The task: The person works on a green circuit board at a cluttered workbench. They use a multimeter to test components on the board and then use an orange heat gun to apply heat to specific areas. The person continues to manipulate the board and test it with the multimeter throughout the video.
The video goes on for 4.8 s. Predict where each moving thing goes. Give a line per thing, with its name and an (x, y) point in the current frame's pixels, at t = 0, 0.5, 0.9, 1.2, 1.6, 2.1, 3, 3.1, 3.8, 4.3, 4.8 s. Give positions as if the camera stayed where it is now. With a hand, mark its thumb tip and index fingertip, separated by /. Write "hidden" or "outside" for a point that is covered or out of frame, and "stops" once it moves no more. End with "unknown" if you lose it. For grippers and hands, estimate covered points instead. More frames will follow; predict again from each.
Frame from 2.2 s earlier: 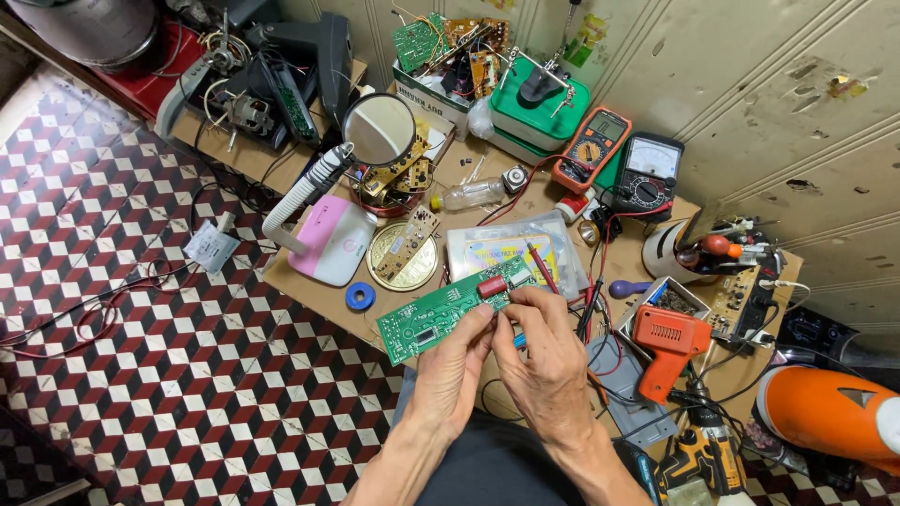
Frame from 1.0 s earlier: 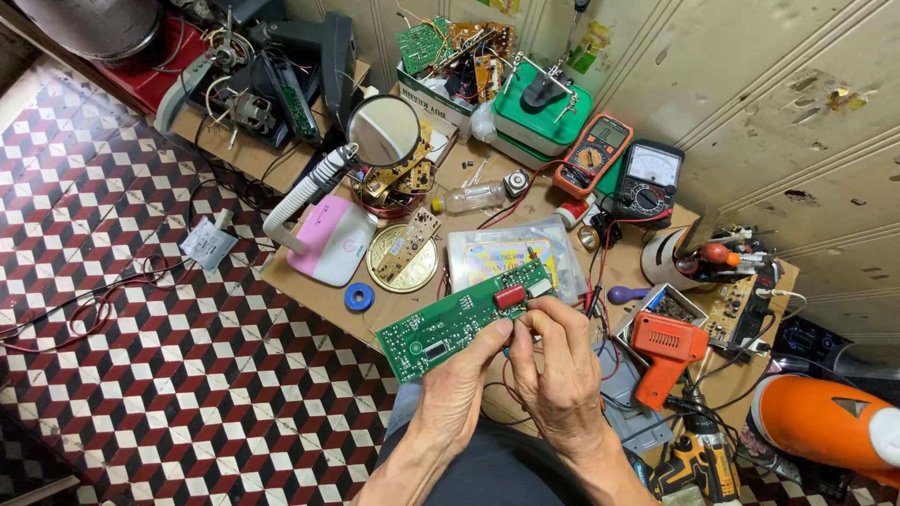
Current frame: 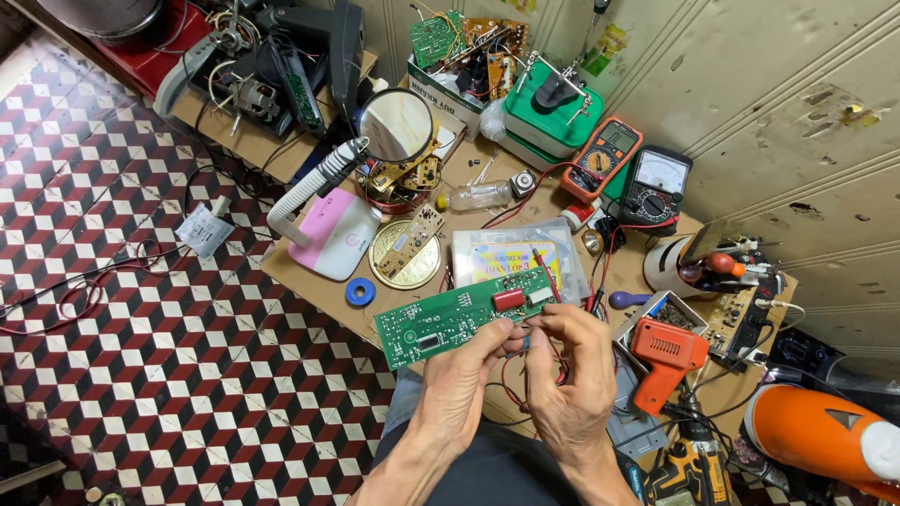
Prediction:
long green circuit board with red capacitor: (465, 316) (470, 315) (475, 317) (477, 318) (482, 318) (488, 322) stops
left hand: (498, 327)/(506, 320) (500, 322)/(509, 317) (507, 329)/(514, 321) (510, 333)/(517, 323) (513, 331)/(521, 322) (520, 333)/(529, 328) (527, 332)/(532, 324) (526, 333)/(533, 326) (530, 335)/(534, 326) (522, 339)/(529, 347) (524, 340)/(527, 360)
right hand: (536, 333)/(551, 317) (563, 327)/(563, 309) (561, 321)/(558, 298) (546, 347)/(555, 332) (536, 342)/(548, 328) (544, 337)/(554, 329) (550, 332)/(560, 329) (550, 332)/(560, 329) (546, 344)/(558, 318) (541, 342)/(552, 322) (546, 342)/(553, 326)

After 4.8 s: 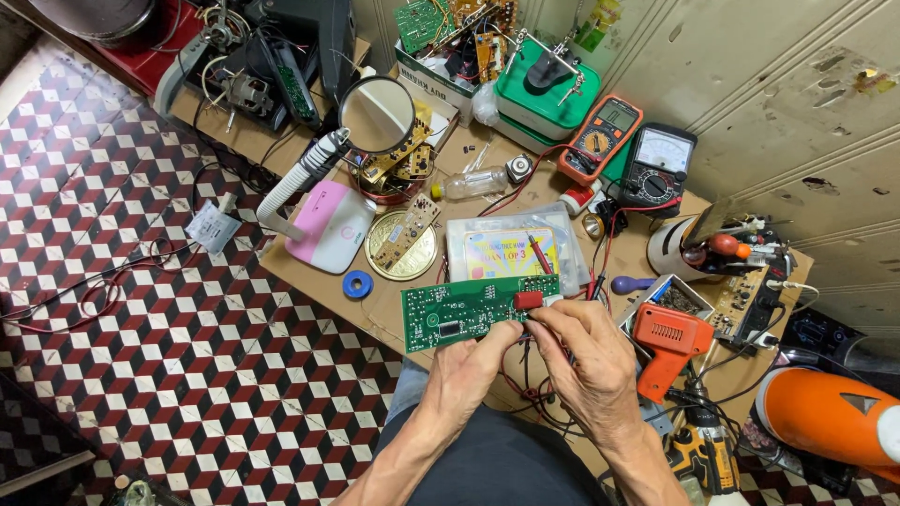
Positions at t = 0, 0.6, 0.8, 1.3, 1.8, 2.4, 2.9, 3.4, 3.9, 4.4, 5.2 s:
long green circuit board with red capacitor: (481, 312) (488, 311) (491, 312) (499, 307) (494, 308) (490, 305) (481, 297) (488, 292) (438, 256) (394, 244) (441, 239)
orange soldering gun: (672, 339) (672, 339) (672, 339) (672, 339) (672, 339) (672, 339) (672, 339) (672, 339) (672, 339) (671, 337) (792, 406)
left hand: (511, 326)/(517, 347) (515, 327)/(515, 336) (518, 328)/(517, 334) (523, 327)/(521, 339) (522, 328)/(527, 330) (520, 325)/(531, 315) (506, 317)/(525, 317) (502, 313)/(519, 315) (460, 280)/(469, 282) (404, 244)/(416, 241) (450, 240)/(458, 242)
right hand: (533, 328)/(539, 311) (537, 330)/(545, 310) (536, 327)/(543, 310) (546, 329)/(552, 314) (542, 328)/(550, 315) (586, 336)/(597, 321) (669, 364)/(655, 362) (613, 393)/(598, 389) (579, 444)/(561, 456) (635, 372)/(687, 371) (685, 389)/(682, 385)

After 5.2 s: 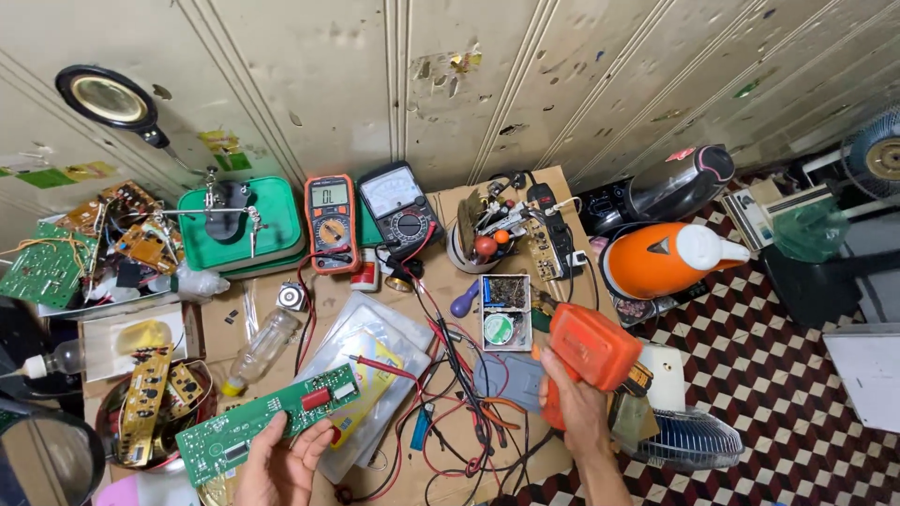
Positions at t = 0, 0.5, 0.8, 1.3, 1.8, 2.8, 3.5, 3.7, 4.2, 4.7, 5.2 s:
long green circuit board with red capacitor: (270, 423) (272, 424) (271, 420) (273, 420) (265, 418) (252, 470) outside outside outside outside outside
orange soldering gun: (592, 350) (546, 313) (553, 314) (548, 316) (549, 317) (539, 334) outside outside outside outside outside
left hand: (277, 417)/(290, 403) (280, 417)/(293, 405) (281, 415)/(293, 405) (278, 413)/(291, 405) (272, 412)/(286, 403) (257, 469)/(275, 460) outside outside outside outside outside
right hand: (544, 356)/(543, 346) (511, 327)/(515, 350) (516, 327)/(519, 346) (514, 331)/(516, 347) (516, 331)/(519, 351) (523, 345)/(530, 345) outside outside outside outside outside

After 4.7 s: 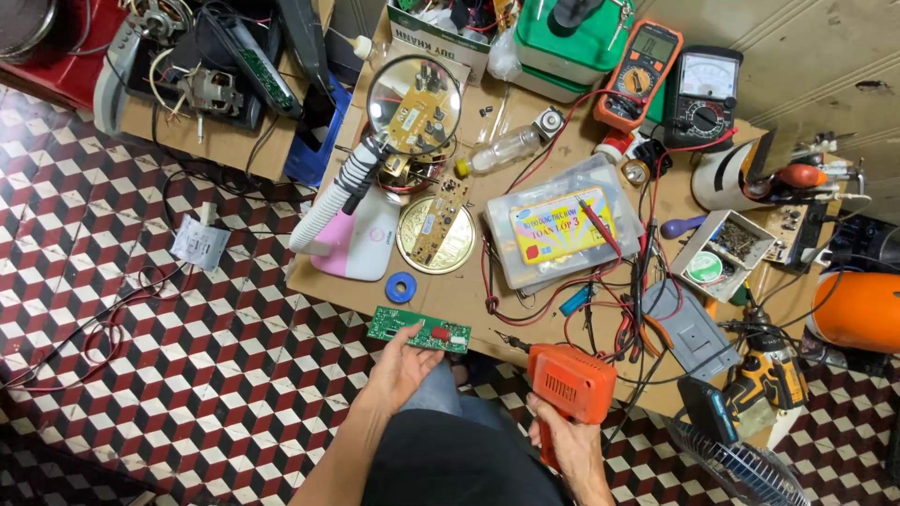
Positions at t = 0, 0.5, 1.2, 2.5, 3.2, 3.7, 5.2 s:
long green circuit board with red capacitor: (419, 332) (413, 330) (410, 329) (439, 327) stops
orange soldering gun: (571, 384) (578, 379) (558, 367) (553, 367) (548, 358) stops
left hand: (419, 326)/(432, 329) (415, 325)/(423, 324) (414, 325)/(423, 326) (454, 335)/(446, 336) (456, 325)/(448, 342) (455, 322)/(443, 337) (455, 321)/(443, 337)
right hand: (532, 399)/(534, 404) (540, 384)/(539, 384) (523, 381)/(520, 386) (518, 381)/(515, 382) (512, 371)/(510, 375) stops

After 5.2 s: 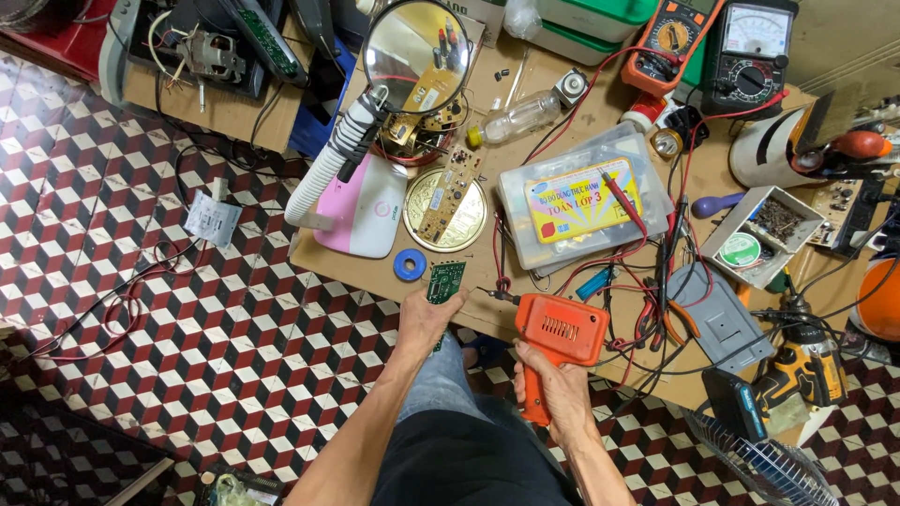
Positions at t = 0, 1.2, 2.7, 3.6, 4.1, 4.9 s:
long green circuit board with red capacitor: (443, 297) (470, 288) (536, 254) stops
orange soldering gun: (560, 333) (669, 388) (670, 404) (664, 392) (660, 387) (660, 386)
left hand: (464, 294)/(452, 310) (448, 246)/(483, 252) (520, 245)/(528, 234) stops
right hand: (521, 347)/(516, 348) (596, 394)/(611, 370) (600, 404)/(645, 362) (598, 392)/(604, 381) (596, 388)/(596, 384) (596, 387)/(597, 385)

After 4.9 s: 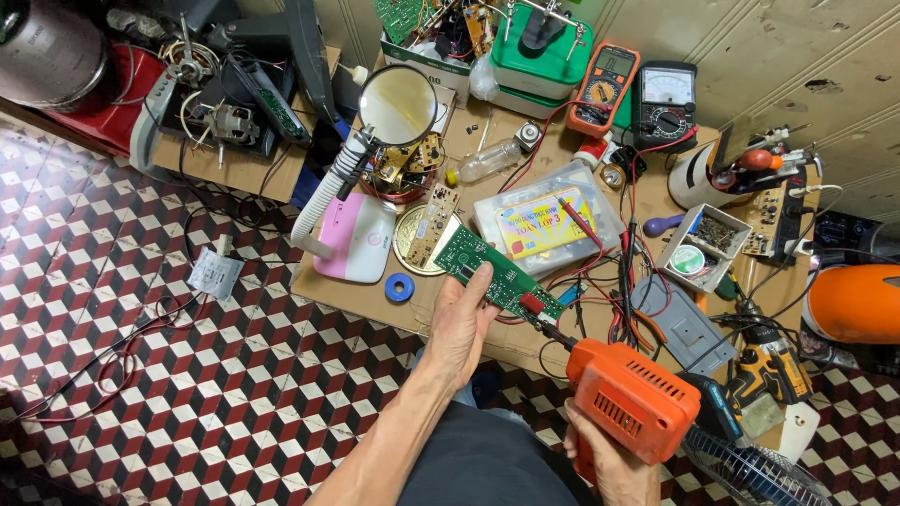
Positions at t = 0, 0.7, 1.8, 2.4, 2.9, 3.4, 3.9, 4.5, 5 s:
long green circuit board with red capacitor: (498, 277) (497, 276) (525, 287) stops
orange soldering gun: (631, 399) (640, 408) hidden hidden (663, 442) (662, 429) (661, 426) (658, 422) (655, 419)
left hand: (485, 268)/(494, 263) (481, 267)/(491, 265) (527, 290)/(537, 289) (544, 302)/(547, 295) (548, 308)/(547, 296) stops

